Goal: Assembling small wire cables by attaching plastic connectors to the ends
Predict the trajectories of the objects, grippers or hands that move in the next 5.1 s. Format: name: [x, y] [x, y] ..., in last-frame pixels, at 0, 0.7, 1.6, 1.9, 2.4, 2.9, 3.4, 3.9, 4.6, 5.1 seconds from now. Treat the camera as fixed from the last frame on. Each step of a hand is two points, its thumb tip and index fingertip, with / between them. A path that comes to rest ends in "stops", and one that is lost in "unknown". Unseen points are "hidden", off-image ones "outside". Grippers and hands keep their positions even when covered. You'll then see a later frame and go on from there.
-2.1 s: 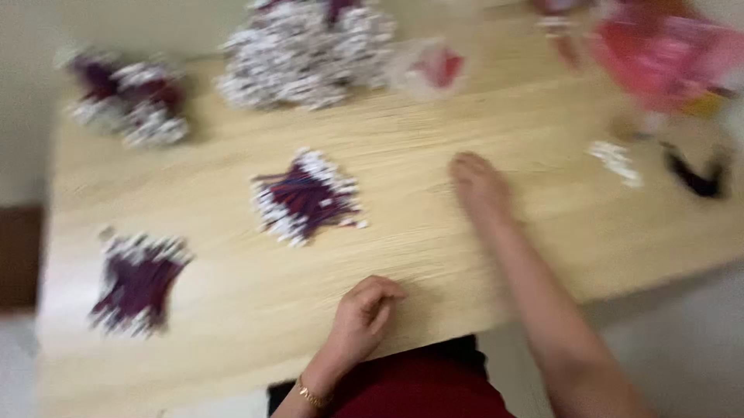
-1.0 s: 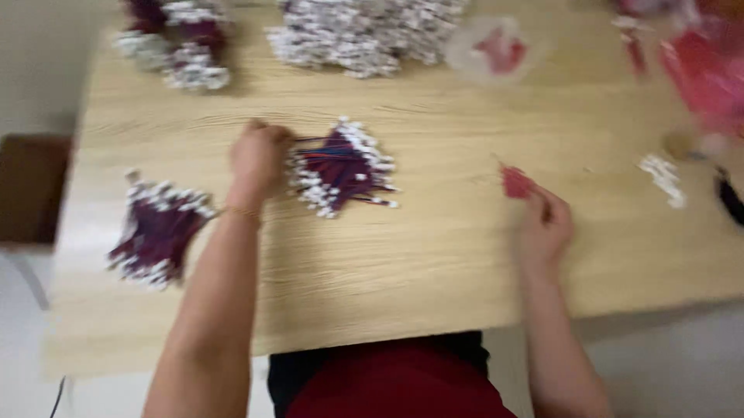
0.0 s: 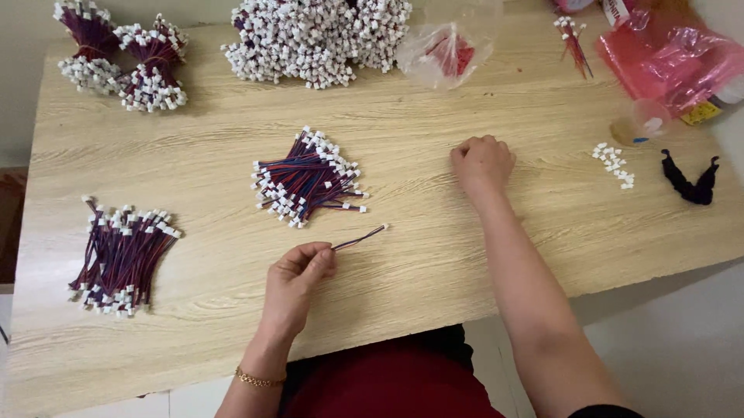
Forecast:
red and blue cable with white connectors: [358, 240] [339, 234] [338, 239] [342, 245] [346, 249] [348, 249] [351, 251] [348, 251] [346, 252] [352, 255]
left hand: [328, 253]/[328, 247] [318, 238]/[320, 230] [317, 246]/[310, 231] [318, 250]/[312, 236] [319, 254]/[315, 237] [318, 254]/[314, 238] [320, 255]/[315, 241] [318, 257]/[315, 241] [313, 258]/[308, 239] [319, 259]/[314, 242]
right hand: [456, 152]/[463, 153] [341, 240]/[336, 235] [322, 246]/[319, 241] [325, 255]/[319, 245] [324, 259]/[323, 249] [326, 259]/[323, 248] [329, 261]/[329, 253] [326, 261]/[322, 254] [323, 264]/[320, 252] [326, 266]/[323, 260]

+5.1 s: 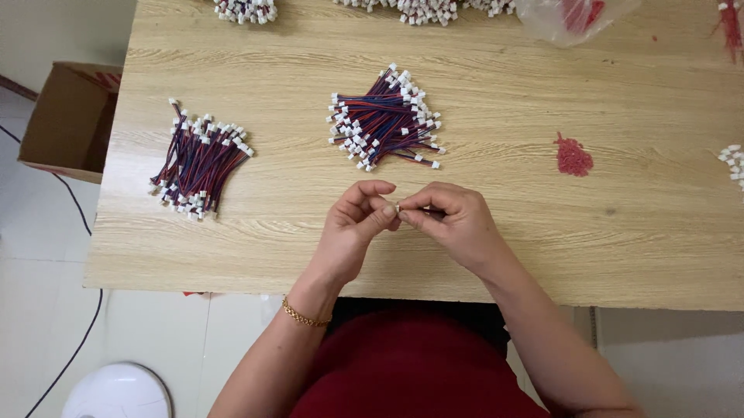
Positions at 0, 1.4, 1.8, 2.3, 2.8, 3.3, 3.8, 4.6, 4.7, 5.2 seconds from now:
red and blue cable with white connectors: [421, 211] [408, 221] stops
red and blue cable with white connectors: hidden [362, 103] [356, 81] [351, 134] [409, 179] [418, 183] [417, 189] [412, 197] [413, 201] [415, 209]
left hand: [393, 207]/[390, 188] [341, 104]/[344, 104] [333, 87]/[332, 77] [340, 143]/[338, 133] [378, 189]/[378, 179] [388, 185]/[393, 176] [389, 190]/[381, 172] [395, 196]/[392, 180] [395, 199]/[391, 180] [396, 207]/[398, 191]
right hand: [402, 214]/[400, 207] [568, 189]/[565, 177] [584, 189]/[576, 170] [567, 167]/[553, 157] [540, 165]/[548, 161] [442, 199]/[446, 184] [403, 192]/[402, 184] [397, 201]/[399, 194] [395, 206]/[399, 198] [400, 212]/[391, 202]

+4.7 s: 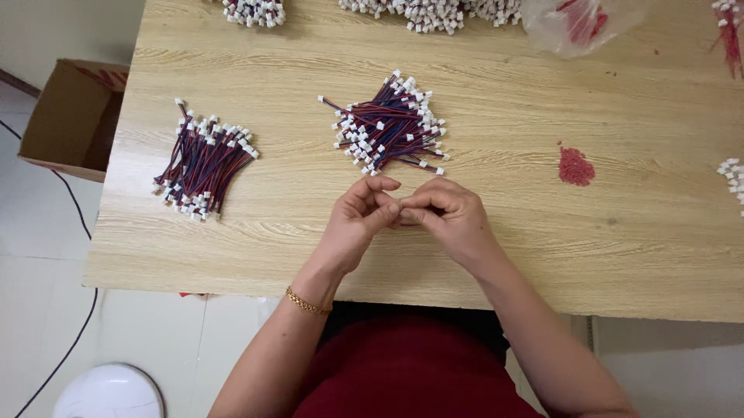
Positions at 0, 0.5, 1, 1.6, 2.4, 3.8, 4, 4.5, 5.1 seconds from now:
red and blue cable with white connectors: hidden hidden [342, 111] [338, 133] [427, 206] [423, 204] [420, 210] [418, 211] [414, 215]
left hand: [399, 205]/[396, 186] [400, 213]/[403, 197] [326, 105]/[329, 98] [332, 141]/[328, 134] [393, 209]/[394, 201] [401, 205]/[392, 185] [399, 207]/[392, 187] [396, 211]/[391, 186] [392, 217]/[393, 194]
right hand: [400, 211]/[404, 204] [405, 218]/[396, 208] [497, 191]/[489, 178] [607, 189]/[607, 176] [568, 142]/[568, 149] [408, 205]/[404, 201] [404, 213]/[403, 206] [400, 221]/[399, 210] [402, 215]/[394, 206]

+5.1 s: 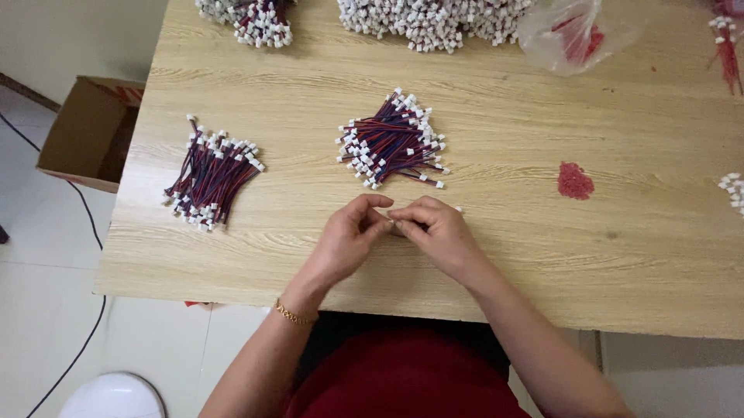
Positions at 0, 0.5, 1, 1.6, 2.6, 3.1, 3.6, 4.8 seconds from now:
red and blue cable with white connectors: [413, 224] [427, 231] stops
red and blue cable with white connectors: hidden hidden [379, 128] [377, 131] [367, 150] [445, 200] [443, 215] [450, 236]
left hand: [389, 225]/[390, 203] [358, 122]/[356, 117] [359, 124]/[361, 119] [357, 127]/[359, 120] [359, 157]/[355, 148] [400, 208]/[401, 196] [402, 219]/[405, 208] [410, 240]/[412, 229]
right hand: [399, 223]/[391, 215] [462, 214]/[451, 202] [601, 181]/[595, 171] [602, 211]/[595, 200] [601, 206]/[604, 206] [564, 209]/[567, 194] [532, 201]/[533, 191] [562, 216]/[572, 215]

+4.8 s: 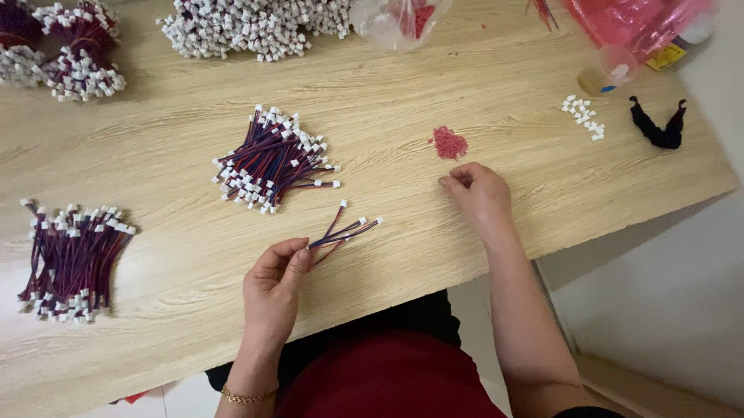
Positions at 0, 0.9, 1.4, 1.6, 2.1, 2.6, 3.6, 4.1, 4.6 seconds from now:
red and blue cable with white connectors: [345, 236] [339, 245] [324, 217] [326, 213] [306, 234] [314, 240] [319, 237] [314, 225] [323, 240]
left hand: [306, 254]/[306, 243] [294, 265]/[296, 254] [279, 241]/[278, 230] [277, 240]/[273, 229] [277, 244]/[265, 227] [288, 254]/[278, 235] [290, 252]/[279, 228] [223, 190]/[224, 177] [238, 151]/[234, 147]
right hand: [443, 181]/[452, 177] [413, 171]/[413, 164] [349, 211]/[349, 203] [298, 250]/[290, 236] [275, 246]/[275, 241] [285, 258]/[284, 251] [302, 253]/[297, 249] [294, 240]/[281, 236] [474, 179]/[471, 169]

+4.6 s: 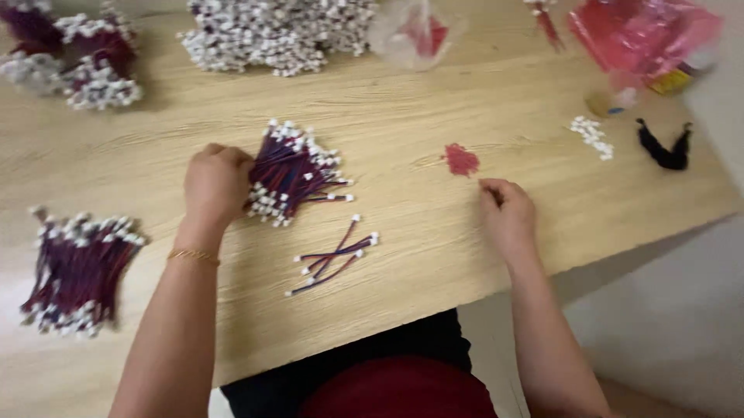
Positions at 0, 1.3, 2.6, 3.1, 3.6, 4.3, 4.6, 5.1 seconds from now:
red and blue cable with white connectors: hidden [286, 205] [319, 235] [317, 239] [325, 240] [326, 244] [320, 249] [332, 249]
left hand: [251, 163]/[247, 158] [232, 198]/[226, 192] [280, 236]/[285, 228] [287, 239]/[279, 224] [291, 245]/[285, 230] [287, 253]/[285, 238] [216, 198]/[219, 190] [223, 178]/[217, 172]
right hand: [486, 195]/[483, 185] [441, 157]/[446, 159] [300, 250]/[295, 240] [293, 247]/[283, 242] [294, 254]/[291, 246] [299, 256]/[287, 248] [308, 252]/[293, 250] [470, 181]/[466, 172]

